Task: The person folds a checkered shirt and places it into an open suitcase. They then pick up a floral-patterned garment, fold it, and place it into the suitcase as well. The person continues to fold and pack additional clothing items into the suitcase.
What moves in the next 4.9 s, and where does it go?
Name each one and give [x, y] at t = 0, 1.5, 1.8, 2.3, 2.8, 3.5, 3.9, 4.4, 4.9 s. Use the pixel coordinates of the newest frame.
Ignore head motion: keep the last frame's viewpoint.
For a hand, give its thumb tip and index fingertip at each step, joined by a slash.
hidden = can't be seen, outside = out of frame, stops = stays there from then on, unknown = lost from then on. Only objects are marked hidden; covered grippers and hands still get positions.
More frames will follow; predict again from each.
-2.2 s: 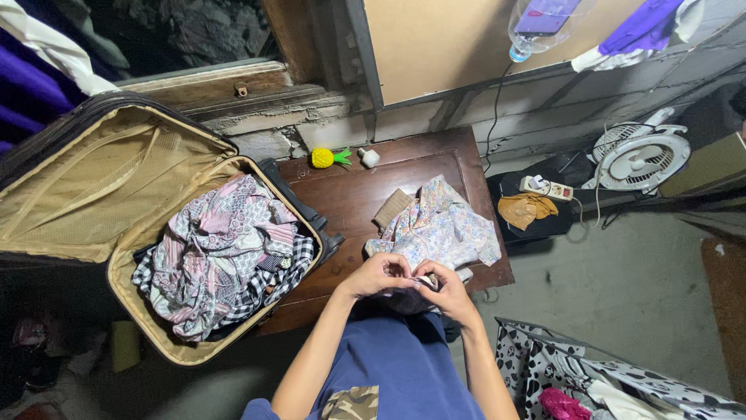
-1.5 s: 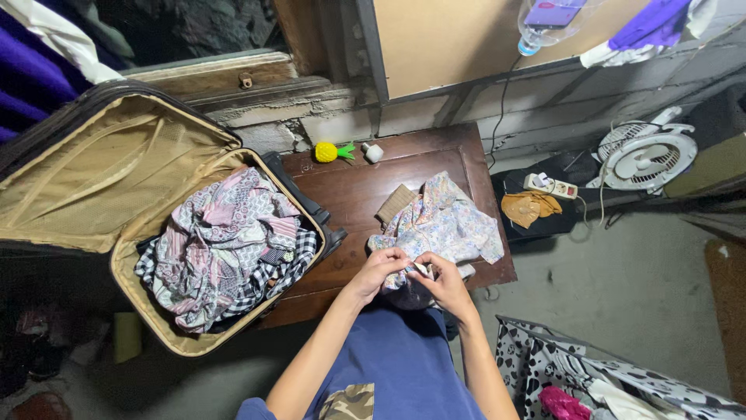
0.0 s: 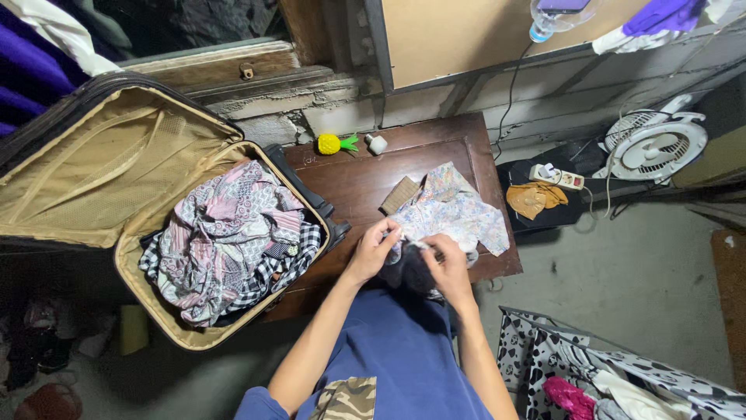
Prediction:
pale floral shirt: [443, 222] [440, 222] [447, 224] [456, 240] [447, 250] [440, 242] [435, 238] [436, 232] [451, 223]
left hand: [398, 231]/[399, 236] [425, 259]/[418, 253] [441, 262]/[437, 258] [464, 279]/[461, 278] [462, 291]/[458, 292] [424, 297]/[420, 288] [414, 290]/[409, 282] [413, 276]/[402, 272] [447, 260]/[449, 248]
right hand: [422, 250]/[422, 240] [437, 258]/[435, 254] [450, 269]/[449, 260] [475, 291]/[477, 283] [470, 300]/[470, 299] [436, 301]/[436, 298] [425, 291]/[425, 287] [421, 279]/[421, 274] [467, 257]/[467, 252]

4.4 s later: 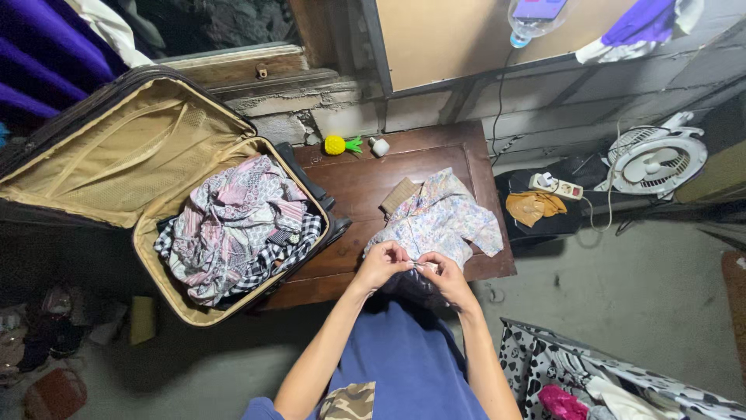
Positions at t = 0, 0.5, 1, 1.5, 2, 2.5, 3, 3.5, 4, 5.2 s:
pale floral shirt: [434, 225] [448, 216] [455, 214] [444, 220] [452, 215] [453, 219] [451, 219] stops
left hand: [410, 267]/[400, 262] [442, 251]/[445, 239] [416, 224]/[422, 219] [405, 218]/[412, 215] [442, 233]/[435, 231] [461, 254]/[460, 241] [461, 250]/[457, 243] [451, 247]/[448, 246] [450, 241]/[448, 241] [447, 251]/[446, 246]
right hand: [418, 269]/[418, 265] [463, 250]/[463, 245] [497, 240]/[494, 234] [453, 229]/[449, 224] [471, 237]/[464, 228] [476, 239]/[474, 232] [466, 239]/[468, 230] [461, 251]/[457, 242] stops

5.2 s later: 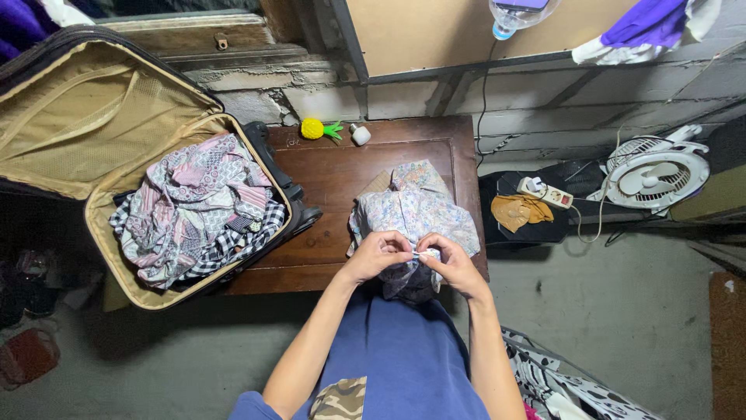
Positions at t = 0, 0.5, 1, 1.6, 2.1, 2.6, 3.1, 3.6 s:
left hand: [408, 257]/[408, 251] [412, 252]/[415, 248] [411, 249]/[411, 246] [404, 248]/[403, 246] [401, 250]/[400, 247] [399, 251]/[398, 250] [389, 258]/[386, 250] [351, 250]/[350, 254]
right hand: [420, 259]/[419, 253] [421, 257]/[423, 252] [419, 254]/[421, 250] [412, 252]/[412, 247] [408, 254]/[410, 250] [404, 256]/[407, 251] [450, 236]/[452, 231] [478, 234]/[476, 223]

